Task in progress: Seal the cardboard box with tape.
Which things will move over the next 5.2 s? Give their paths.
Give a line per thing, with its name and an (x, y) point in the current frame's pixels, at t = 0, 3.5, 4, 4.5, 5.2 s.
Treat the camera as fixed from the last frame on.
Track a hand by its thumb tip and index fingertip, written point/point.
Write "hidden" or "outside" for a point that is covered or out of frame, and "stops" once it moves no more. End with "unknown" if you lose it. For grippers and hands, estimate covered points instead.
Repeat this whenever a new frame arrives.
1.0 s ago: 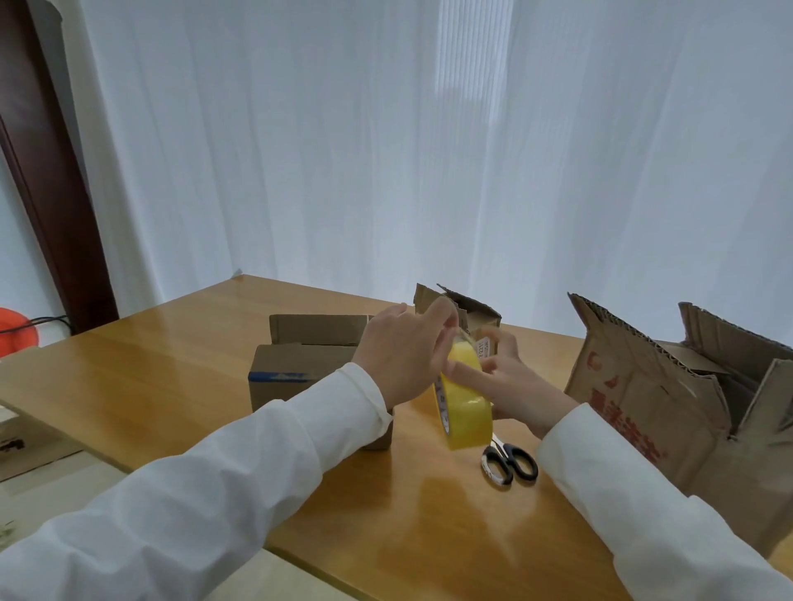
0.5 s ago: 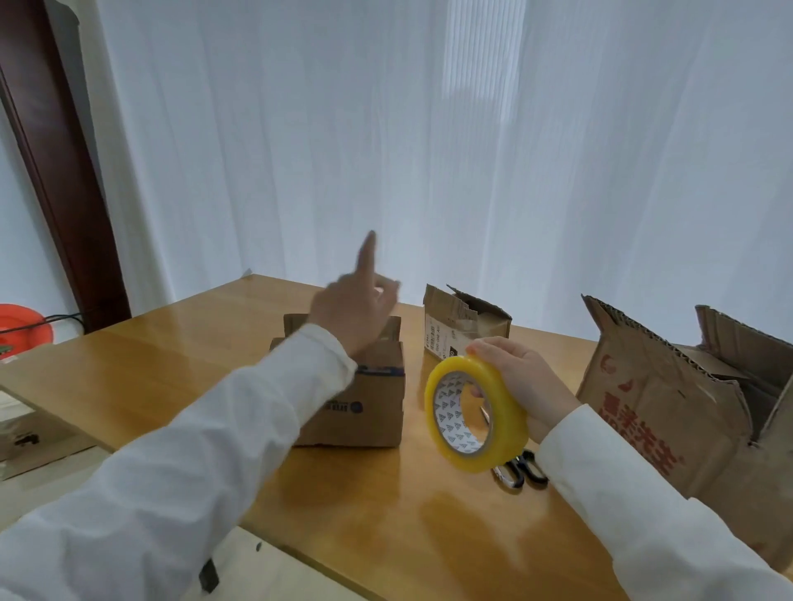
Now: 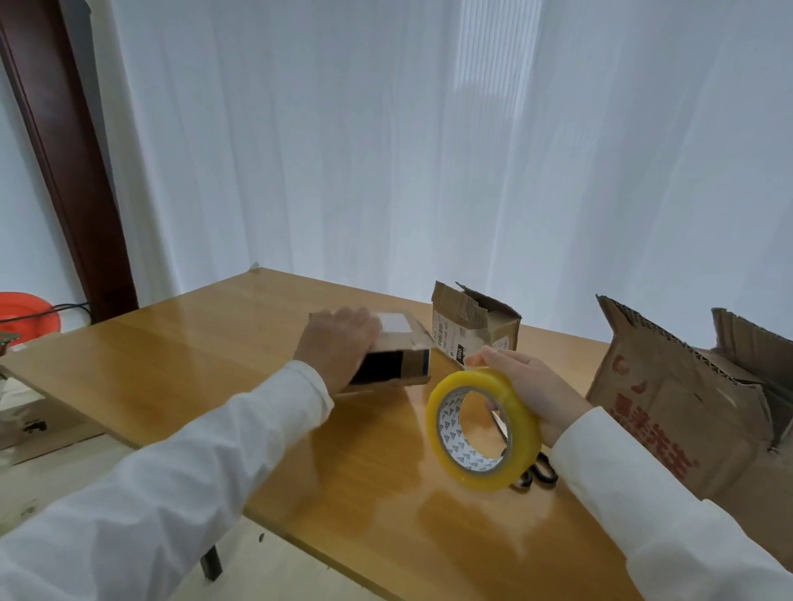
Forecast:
small cardboard box with blue trim: (384, 353) (345, 375) (352, 372) stops
yellow roll of packing tape: (482, 427) (457, 435) (451, 433) (436, 431) (442, 412)
left hand: (353, 346)/(361, 339) (410, 369)/(395, 389) (410, 357)/(400, 378) (416, 362)/(406, 373) (418, 342)/(401, 357)
right hand: (479, 346)/(460, 361) (421, 378)/(433, 384) (407, 373)/(423, 409) (412, 370)/(419, 421) (488, 383)/(507, 411)

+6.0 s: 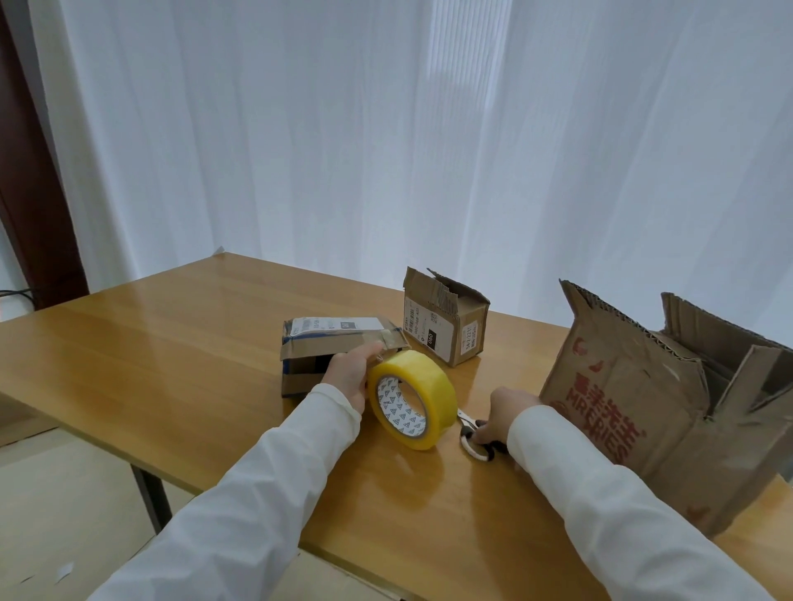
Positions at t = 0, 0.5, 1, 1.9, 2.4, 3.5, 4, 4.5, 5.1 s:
small cardboard box with blue trim: (332, 351) (334, 348) (343, 351) (349, 352) (353, 353) (358, 353) (345, 349) (342, 355) (352, 415)
yellow roll of packing tape: (413, 399) (410, 408) (396, 430) (400, 433) (401, 434) (400, 432) (482, 414) (467, 426) (467, 426)
scissors with black and white handles: (477, 436) (470, 363) (459, 374) (461, 378) (446, 384) (486, 435) stops
left hand: (382, 345)/(388, 348) (377, 345)/(389, 350) (374, 359)/(386, 361) (375, 362)/(392, 361) (377, 361)/(392, 360) (397, 364)/(402, 368) (368, 341)/(369, 335) (374, 341)/(382, 331) (382, 310)/(381, 310)
right hand: (472, 433)/(493, 419) (459, 357)/(464, 377) (461, 375)/(464, 398) (466, 384)/(471, 403) (450, 395)/(455, 401) (388, 373)/(415, 433) (443, 405)/(480, 386) (380, 337)/(371, 328) (380, 331)/(371, 334)

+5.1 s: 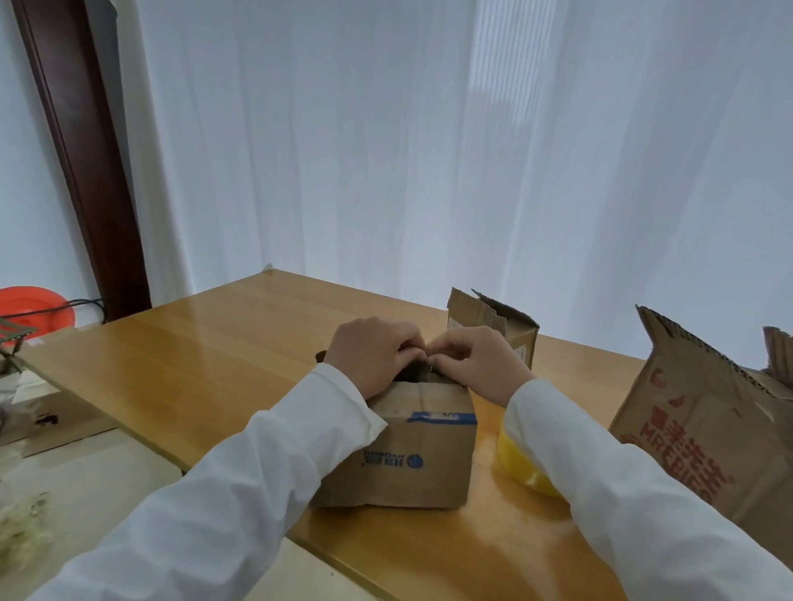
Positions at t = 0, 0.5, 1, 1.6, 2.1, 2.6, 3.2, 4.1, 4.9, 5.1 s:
small cardboard box with blue trim: (399, 440) (398, 440) (394, 437) (386, 437) (368, 424) (378, 429) (394, 421) (433, 399) stops
yellow roll of packing tape: (523, 461) (523, 461) (523, 461) (523, 461) (523, 461) (523, 461) (546, 419) (550, 354) (548, 357) (544, 357)
left hand: (432, 334)/(429, 333) (430, 354)/(421, 357) (422, 344)/(418, 349) (406, 340)/(405, 349) (344, 327)/(334, 341) (395, 361)/(397, 345) (403, 337)/(413, 330) (537, 346)/(513, 332) (523, 330)/(500, 355) (513, 330)/(505, 350)
right hand: (428, 355)/(418, 357) (436, 352)/(435, 363) (431, 351)/(428, 357) (420, 348)/(426, 354) (380, 373)/(387, 349) (504, 375)/(507, 385) (519, 417)/(525, 415) (557, 310)/(538, 355) (533, 329)/(521, 353) (528, 328)/(520, 355)

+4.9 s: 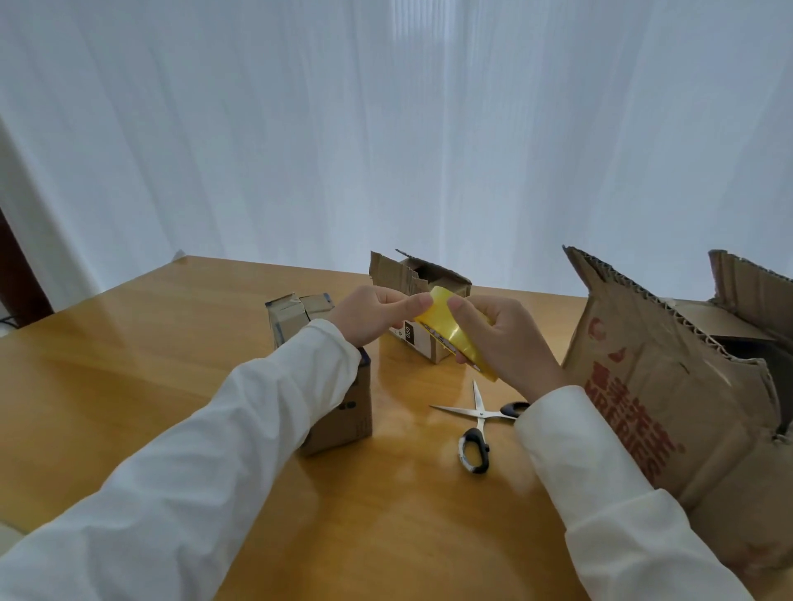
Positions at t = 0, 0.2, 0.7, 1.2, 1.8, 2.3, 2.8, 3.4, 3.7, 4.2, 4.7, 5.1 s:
yellow roll of packing tape: (455, 331) (452, 331) (453, 334) (448, 329) (444, 330) (442, 320) (439, 324) (438, 322) (441, 321) (444, 322) (434, 325) (427, 329)
left hand: (438, 295)/(420, 327) (428, 297)/(424, 320) (441, 304)/(419, 325) (427, 300)/(414, 328) (424, 301)/(406, 322) (423, 294)/(420, 303) (417, 295)/(415, 311) (420, 296)/(421, 299) (422, 299)/(423, 307) (431, 293)/(436, 307) (426, 299)/(428, 294) (431, 327)/(427, 276)
right hand: (448, 292)/(439, 323) (442, 292)/(440, 325) (448, 295)/(443, 325) (443, 298)/(441, 323) (434, 306)/(437, 321) (436, 302)/(439, 311) (430, 303)/(435, 315) (425, 306)/(435, 301) (432, 306)/(436, 306) (438, 300)/(436, 315) (474, 274)/(450, 320) (438, 310)/(444, 310)

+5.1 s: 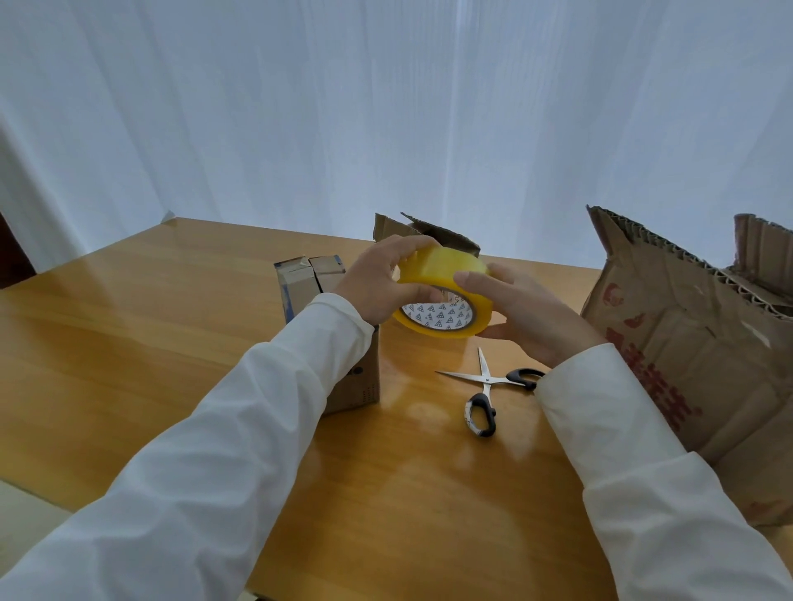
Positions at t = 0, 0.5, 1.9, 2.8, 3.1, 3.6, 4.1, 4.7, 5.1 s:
yellow roll of packing tape: (442, 291) (443, 289) (438, 287) (432, 289) (432, 289) (432, 286) (435, 286) (460, 299) (453, 293)
left hand: (442, 291)/(439, 238) (443, 286)/(438, 235) (439, 285)/(436, 237) (435, 286)/(431, 239) (433, 287)/(432, 238) (433, 283)/(432, 237) (435, 280)/(433, 235) (425, 249)/(433, 249) (421, 268)/(423, 272)
right hand: (451, 273)/(454, 274) (465, 274)/(459, 265) (466, 283)/(453, 259) (454, 277)/(451, 258) (456, 284)/(450, 258) (457, 267)/(451, 249) (466, 275)/(456, 258) (432, 291)/(437, 275) (425, 302)/(442, 284)

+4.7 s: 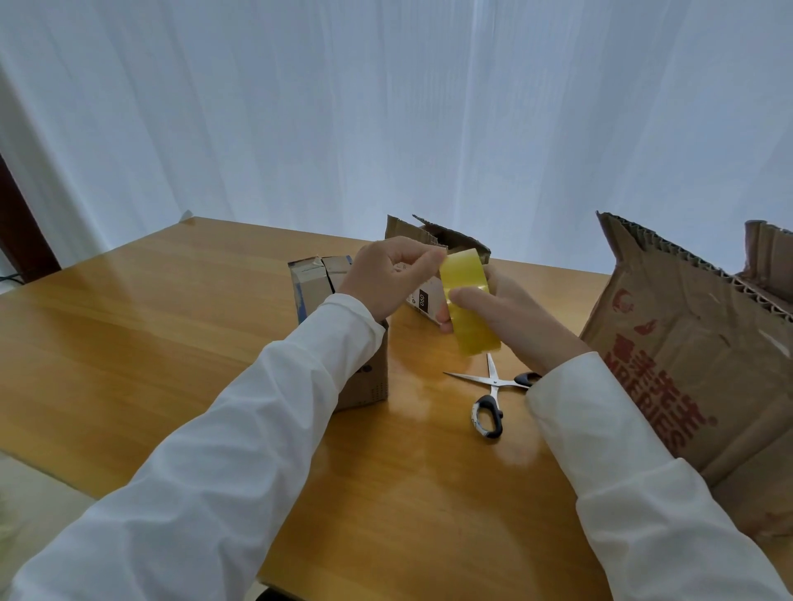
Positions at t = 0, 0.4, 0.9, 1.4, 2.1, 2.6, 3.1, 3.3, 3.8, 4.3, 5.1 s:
yellow roll of packing tape: (470, 301) (463, 295) (471, 291) (478, 293) (473, 289) (475, 294) (470, 293) (470, 292) (464, 290) (447, 330) (475, 281)
left hand: (436, 251)/(443, 251) (431, 270)/(433, 273) (422, 277)/(419, 298) (443, 273)/(445, 265) (431, 274)/(427, 291) (441, 274)/(444, 272) (430, 272)/(430, 282) (431, 272)/(432, 282) (438, 275)/(439, 274) (415, 241)/(414, 248) (312, 228)/(284, 218)
right hand: (442, 292)/(447, 276) (434, 303)/(452, 286) (431, 313)/(451, 291) (436, 306)/(456, 294) (433, 311)/(452, 292) (438, 308)/(454, 296) (432, 312)/(448, 296) (436, 303)/(451, 293) (433, 306)/(447, 297) (410, 297)/(407, 318) (455, 225)/(448, 257)

